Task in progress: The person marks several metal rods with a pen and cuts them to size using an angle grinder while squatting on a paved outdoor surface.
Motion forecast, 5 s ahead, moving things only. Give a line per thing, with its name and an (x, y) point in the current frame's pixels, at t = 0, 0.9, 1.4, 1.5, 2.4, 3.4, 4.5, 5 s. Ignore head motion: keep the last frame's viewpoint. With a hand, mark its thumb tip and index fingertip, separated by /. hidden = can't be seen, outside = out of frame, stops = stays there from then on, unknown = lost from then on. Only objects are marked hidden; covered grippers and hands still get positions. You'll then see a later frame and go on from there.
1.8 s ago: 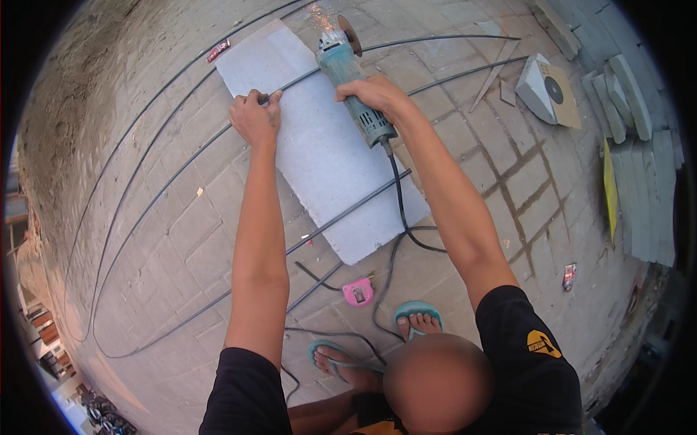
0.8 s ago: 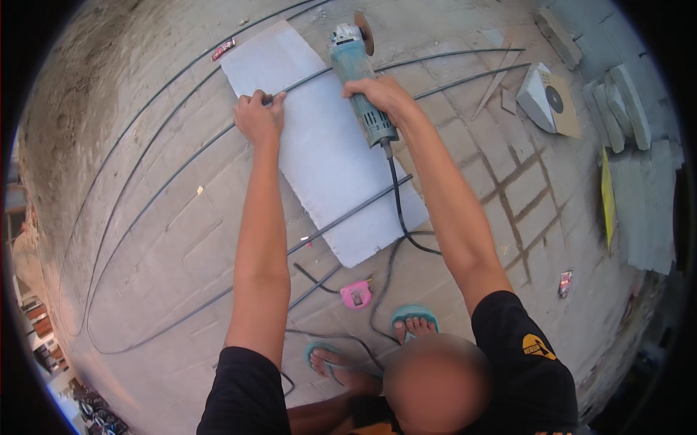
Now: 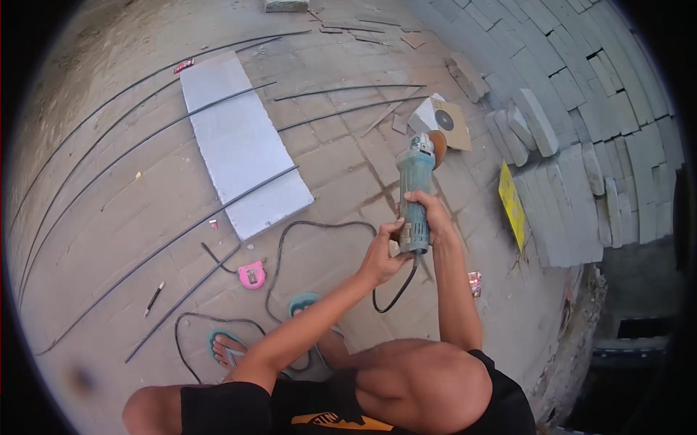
teal angle grinder: (416, 189) (444, 196) (440, 205) stops
long U-bent metal rod: (161, 249) (144, 261) (131, 265) (123, 276) (178, 223) (135, 258) stops
short straight metal rod: (183, 300) (183, 300) (183, 300) (183, 300) (183, 300) (187, 303) (254, 199) (262, 192)
black marker pen: (155, 299) (155, 299) (155, 299) (155, 299) (155, 299) (155, 299) (164, 292) (198, 308)
small clear pen cap: hidden hidden (146, 308) (146, 308) (146, 308) (146, 308) (154, 313) (197, 336)
left hand: (418, 256)/(406, 217) (136, 288)/(127, 267) (130, 275)/(128, 266) (122, 286)/(121, 279) (185, 239)/(180, 238) (188, 319)/(183, 311) (167, 317)/(156, 310) (199, 337)/(199, 339)
right hand: (412, 194)/(406, 200) (427, 202)/(449, 212) (288, 204)/(279, 173) (201, 189)/(184, 175) (206, 83)/(207, 79) (247, 293)/(233, 283) (335, 173)/(330, 158) (235, 301)/(223, 292)

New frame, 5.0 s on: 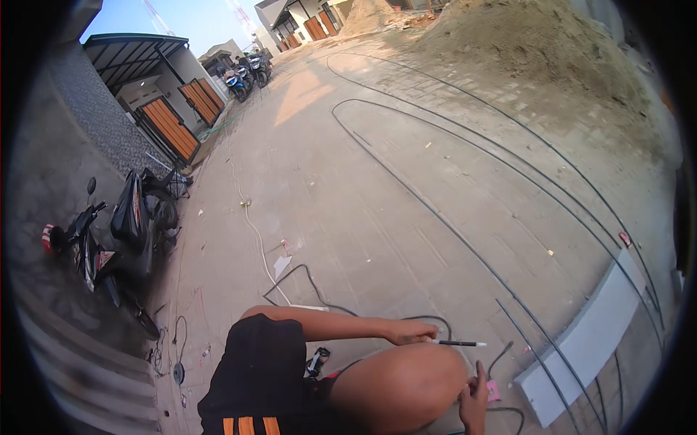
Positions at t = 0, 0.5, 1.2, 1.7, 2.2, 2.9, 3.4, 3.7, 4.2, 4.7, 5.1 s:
long U-bent metal rod: (452, 229) (452, 229) (452, 229) (529, 333) (545, 332) (543, 327) (544, 327) (544, 329) (505, 294) (532, 317) (530, 312)
short straight metal rod: (538, 358) (538, 358) (538, 358) (538, 358) (555, 386) (562, 383) (559, 381) (561, 382) (563, 394) (560, 395) (556, 384)
black marker pen: (460, 344) (560, 396) (526, 399) (547, 434) outside outside outside outside (600, 426) outside outside
small clear pen cap: (433, 341) (503, 368) (526, 387) (562, 427) hidden hidden hidden hidden hidden hidden hidden
left hand: (432, 342)/(427, 340) (500, 373)/(493, 370) (517, 390)/(519, 384) (558, 367)/(567, 360) (563, 388)/(579, 376) (565, 374)/(577, 376) (565, 374)/(574, 375) (568, 382)/(575, 380) (567, 383)/(574, 381) (571, 385)/(577, 384) (568, 380)/(577, 378)
right hand: (471, 380)/(476, 367) (553, 395)/(558, 393) (515, 405)/(528, 394) (559, 415)/(548, 420) (603, 429)/(597, 429) stops

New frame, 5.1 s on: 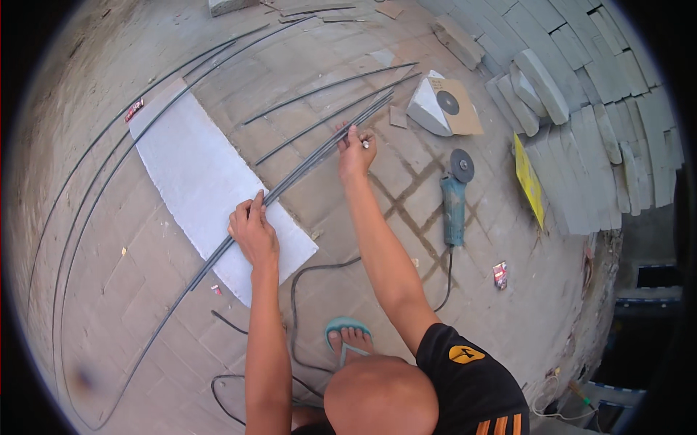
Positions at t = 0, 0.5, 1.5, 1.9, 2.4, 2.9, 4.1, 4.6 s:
long U-bent metal rod: (174, 308) (175, 308) (164, 311) (165, 320) (160, 325) (164, 320) (176, 305) (171, 313)
short straight metal rod: (286, 183) (288, 179) (300, 178) (306, 171) (320, 158) (323, 153) (292, 170) (303, 188)
black marker pen: (364, 142) (366, 136) (376, 133) (337, 132) (181, 245) (184, 246) (357, 156) (371, 191)
small clear pen cap: hidden hidden hidden (373, 159) (166, 215) (167, 216) hidden hidden
left hand: (263, 208)/(262, 194) (268, 207)/(267, 191) (276, 201)/(273, 189) (277, 201)/(276, 189) (285, 196)/(279, 192) (284, 194)/(280, 195) (274, 199)/(277, 188) (297, 217)/(297, 193)
right hand: (350, 127)/(361, 134) (349, 121)/(365, 129) (357, 120)/(369, 128) (351, 125)/(328, 126) (183, 261)/(189, 259) (183, 261)/(189, 260) (335, 152)/(343, 153) (347, 173)/(360, 178)

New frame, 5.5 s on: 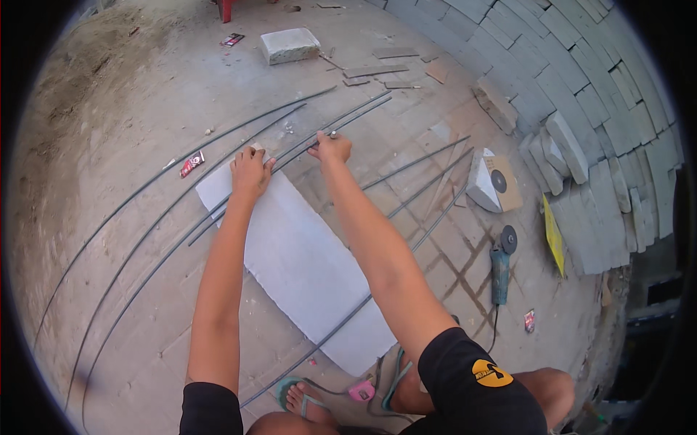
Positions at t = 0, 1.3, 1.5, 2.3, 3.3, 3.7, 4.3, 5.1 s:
long U-bent metal rod: (272, 383) (272, 383) (205, 408) (240, 402) (233, 405) (242, 410) stops
short straight metal rod: (286, 161) (288, 155) (298, 155) (304, 149) (298, 152) (281, 162) (272, 266) (285, 302)
black marker pen: (331, 136) (346, 125) (362, 122) (210, 182) (225, 111) (525, 219) (539, 265) (313, 366)
small clear pen cap: hidden hidden hidden (180, 171) (226, 93) (575, 194) (569, 259) outside
left hand: (271, 160)/(262, 149) (274, 170)/(273, 158) (286, 164)/(286, 152) (294, 160)/(290, 161) (289, 164)/(287, 156) (273, 164)/(274, 156) (235, 292)/(230, 291) (285, 422)/(277, 412)
right hand: (320, 133)/(324, 136) (327, 121)/(331, 122) (343, 119)/(348, 120) (200, 206)/(204, 207) (230, 109)/(230, 111) (527, 204)/(522, 206) (523, 260)/(520, 258) (337, 412)/(346, 389)

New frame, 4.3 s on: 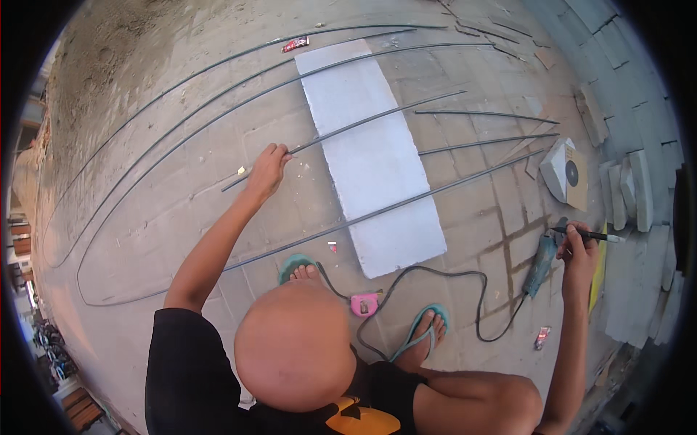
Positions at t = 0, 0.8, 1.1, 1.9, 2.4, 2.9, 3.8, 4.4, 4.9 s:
teal angle grinder: (541, 262) (541, 262) (541, 262) (541, 262) (541, 262) (541, 262) (565, 225) (544, 244) (545, 268)
long U-bent metal rod: (245, 262) (245, 262) (245, 262) (245, 262) (245, 262) (252, 257) (317, 220) (254, 230) (254, 230)
short straight metal rod: (338, 132) (335, 170) (335, 170) (335, 170) (335, 170) (335, 170) (335, 170) (329, 179) (307, 176)
black marker pen: (586, 234) (337, 212) (385, 263) (338, 276) (281, 316) stops
small clear pen cap: (615, 238) (287, 283) (225, 295) (266, 315) (264, 323) stops
left hand: (289, 155)/(284, 153) (279, 241)/(276, 235) (229, 284)/(230, 287) (284, 308)/(289, 301) (251, 300)/(247, 288) (233, 254)/(229, 257) (312, 230)/(303, 233) (284, 239)/(276, 230) (491, 320)/(514, 275)
right hand: (572, 226)/(569, 225) (338, 270)/(359, 252) (374, 284)/(390, 270) (293, 309)/(291, 300) (467, 187)/(469, 186) (491, 164)/(487, 168) (548, 207)/(560, 212) (530, 256)/(546, 261) (529, 275)/(521, 268)

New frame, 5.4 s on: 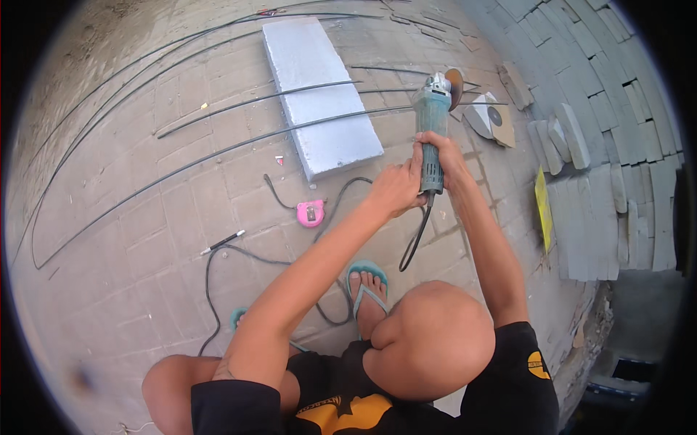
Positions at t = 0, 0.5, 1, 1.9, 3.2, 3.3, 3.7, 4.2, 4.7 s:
teal angle grinder: (433, 130) (370, 138) (362, 139) (365, 135) (372, 143) (363, 140) (358, 135) stops
long U-bent metal rod: (202, 161) (223, 149) (223, 149) (217, 153) (214, 156) (215, 157) (221, 151) stops
left hand: (424, 200)/(417, 142) (288, 128)/(275, 131) (289, 126)/(275, 133) (284, 122)/(275, 122) (285, 135)/(278, 133) (286, 134)/(279, 132) (292, 129)/(275, 135) stops
right hand: (422, 136)/(421, 142) (365, 155)/(369, 153) (357, 155)/(365, 149) (358, 151)/(365, 145) (367, 157)/(370, 152) (359, 156)/(365, 150) (352, 152)/(361, 147) stops

